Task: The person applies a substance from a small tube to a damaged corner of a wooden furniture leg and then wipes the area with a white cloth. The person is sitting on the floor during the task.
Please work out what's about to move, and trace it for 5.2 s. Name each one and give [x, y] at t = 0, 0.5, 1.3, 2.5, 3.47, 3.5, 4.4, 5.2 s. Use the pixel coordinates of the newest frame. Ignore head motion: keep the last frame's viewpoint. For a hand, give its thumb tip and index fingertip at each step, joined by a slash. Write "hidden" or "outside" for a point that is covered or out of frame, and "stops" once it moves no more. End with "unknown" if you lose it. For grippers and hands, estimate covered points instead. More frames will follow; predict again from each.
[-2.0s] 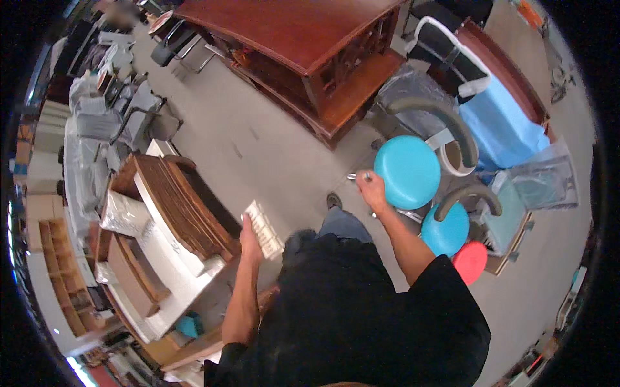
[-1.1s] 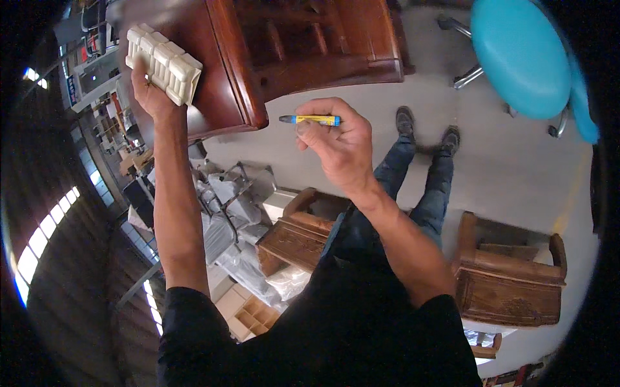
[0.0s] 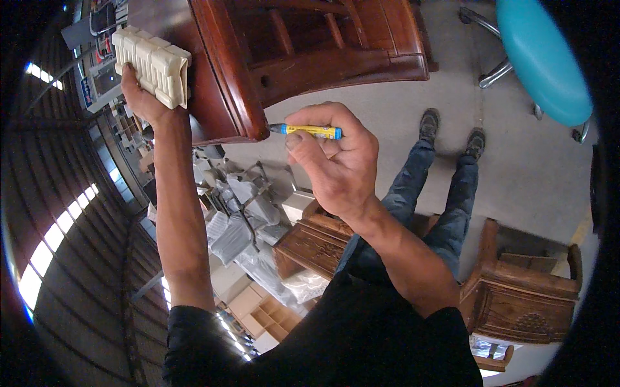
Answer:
yellow and blue touch-up crayon: [306, 131] [301, 127] [293, 131] [284, 131] [284, 143] stops
cream plastic crayon case: [153, 66] [150, 67] [144, 70] [139, 74] [138, 77] stops
left hand: [125, 70]/[135, 50] [124, 70]/[133, 51] [120, 74]/[129, 53] [115, 78]/[126, 56] [115, 79]/[125, 58] [114, 79]/[124, 58] stops
right hand: [289, 141]/[294, 124] [287, 133]/[286, 120] [277, 139]/[281, 127] [269, 137]/[269, 123] [267, 146]/[270, 133] stops

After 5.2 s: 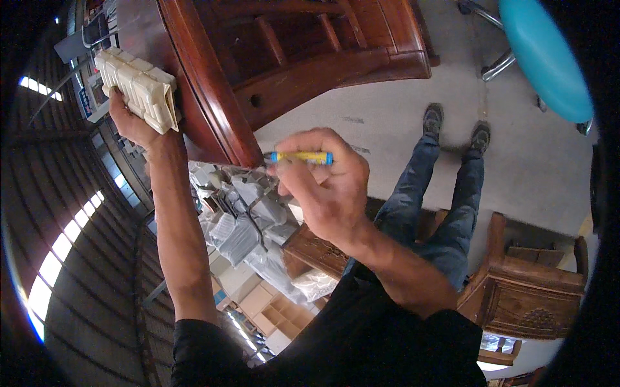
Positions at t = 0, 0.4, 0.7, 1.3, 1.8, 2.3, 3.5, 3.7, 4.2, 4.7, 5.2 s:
yellow and blue touch-up crayon: [299, 158] [299, 164] [295, 162] [293, 147] [280, 143] [314, 151] [454, 81] [443, 71] [442, 78] [464, 87] [440, 100]
cream plastic crayon case: [139, 89] [138, 88] [137, 89] [136, 89] [136, 91] [138, 88] [108, 93] [101, 102] [90, 98] [122, 93] [156, 67]
left hand: [112, 94]/[122, 71] [113, 94]/[123, 70] [113, 95]/[122, 70] [112, 94]/[123, 69] [113, 96]/[123, 71] [111, 92]/[121, 73] [114, 91]/[99, 92] [116, 90]/[102, 92] [112, 90]/[98, 92] [122, 92]/[111, 94] [128, 75]/[138, 61]
right hand: [284, 161]/[283, 149] [281, 168]/[283, 154] [278, 166]/[278, 153] [280, 148]/[278, 134] [260, 153]/[265, 163] [314, 162]/[305, 166] [445, 79]/[444, 78] [437, 69]/[434, 66] [436, 76]/[434, 74] [472, 84]/[463, 82] [437, 129]/[429, 85]

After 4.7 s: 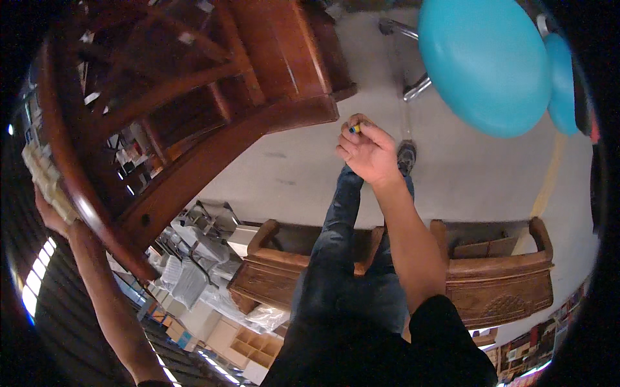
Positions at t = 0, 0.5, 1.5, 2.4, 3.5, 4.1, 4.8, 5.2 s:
yellow and blue touch-up crayon: [356, 129] [297, 183] [152, 328] [250, 318] [372, 110] [359, 113] stops
cream plastic crayon case: [48, 182] [68, 159] [96, 114] [60, 198] hidden hidden hidden hidden
left hand: [48, 179]/[41, 178] [49, 168]/[55, 150] [56, 143]/[77, 125] [213, 334]/[249, 324] [369, 107]/[383, 103] [358, 116]/[368, 107] [355, 115]/[368, 106] [359, 116]/[367, 101]
right hand: [366, 124]/[354, 124] [298, 212]/[284, 169] [182, 352]/[148, 329] [299, 322]/[268, 315] [377, 122]/[377, 115] [366, 122]/[371, 121] [367, 120]/[374, 121] [362, 120]/[363, 111]

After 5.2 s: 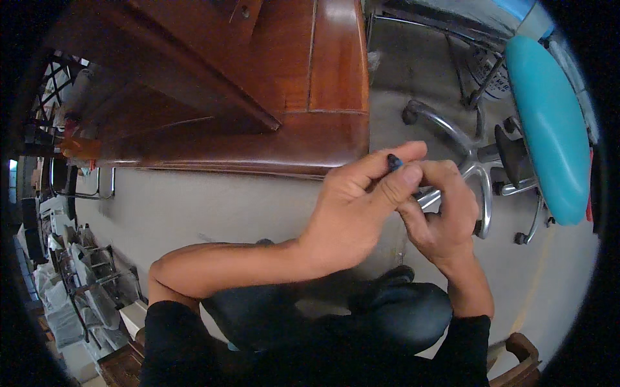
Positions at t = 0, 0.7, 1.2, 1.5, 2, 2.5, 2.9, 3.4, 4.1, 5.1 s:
yellow and blue touch-up crayon: [399, 168] [389, 166] [367, 155] [362, 169] [358, 127] [355, 153] [354, 161] [352, 133] [353, 148] [350, 173]
left hand: [409, 172]/[418, 153] [309, 152]/[320, 135] [306, 150]/[316, 137] [302, 146]/[313, 134] [298, 146]/[308, 134] [298, 147]/[312, 136] [302, 147]/[311, 135] [301, 146]/[309, 133] [300, 149]/[308, 135] [307, 151]/[311, 136]
right hand: [395, 195]/[411, 168] [387, 171]/[383, 159] [364, 163]/[366, 147] [363, 168]/[364, 156] [356, 140]/[359, 126] [355, 153]/[357, 141] [355, 157]/[358, 146] [350, 150]/[358, 131] [348, 163]/[359, 142] [351, 170]/[357, 155]

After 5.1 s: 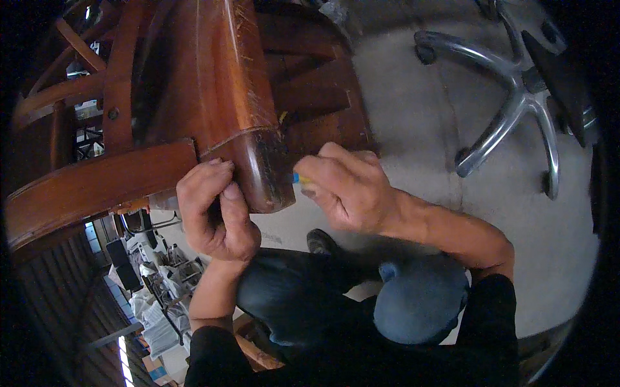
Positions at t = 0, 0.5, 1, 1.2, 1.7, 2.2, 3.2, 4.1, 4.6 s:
yellow and blue touch-up crayon: [302, 179] [298, 135] [302, 145] [298, 135] [300, 150] [303, 189] [296, 208] [291, 195] [297, 196]
left hand: [227, 185]/[225, 170] [226, 185]/[223, 170] [230, 190]/[224, 171] [229, 189]/[223, 171] [228, 189]/[223, 173] [231, 189]/[224, 169] [234, 182]/[231, 166] [235, 181]/[231, 167] [239, 179]/[236, 167]
right hand: [310, 173]/[301, 158] [302, 151]/[296, 133] [299, 154]/[301, 140] [295, 151]/[296, 136] [306, 157]/[302, 143] [316, 182]/[305, 173] [316, 210]/[306, 195] [322, 197]/[301, 187] [336, 201]/[308, 186]

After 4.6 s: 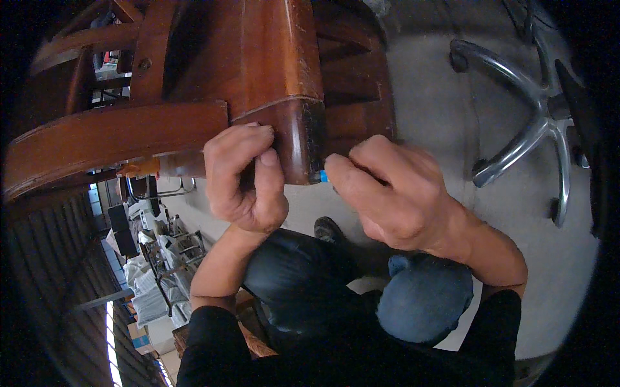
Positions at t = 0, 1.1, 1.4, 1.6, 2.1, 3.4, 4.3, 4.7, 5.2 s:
yellow and blue touch-up crayon: [325, 176] [321, 177] [330, 180] [329, 161] [330, 175] [327, 162] [327, 108] [330, 140] [331, 107]
right hand: [361, 187]/[338, 166] [354, 185]/[333, 167] [351, 185]/[337, 169] [346, 176]/[336, 157] [347, 177]/[336, 163] [345, 161]/[332, 144] [340, 126]/[332, 107] [342, 143]/[335, 126] [339, 128]/[334, 111]

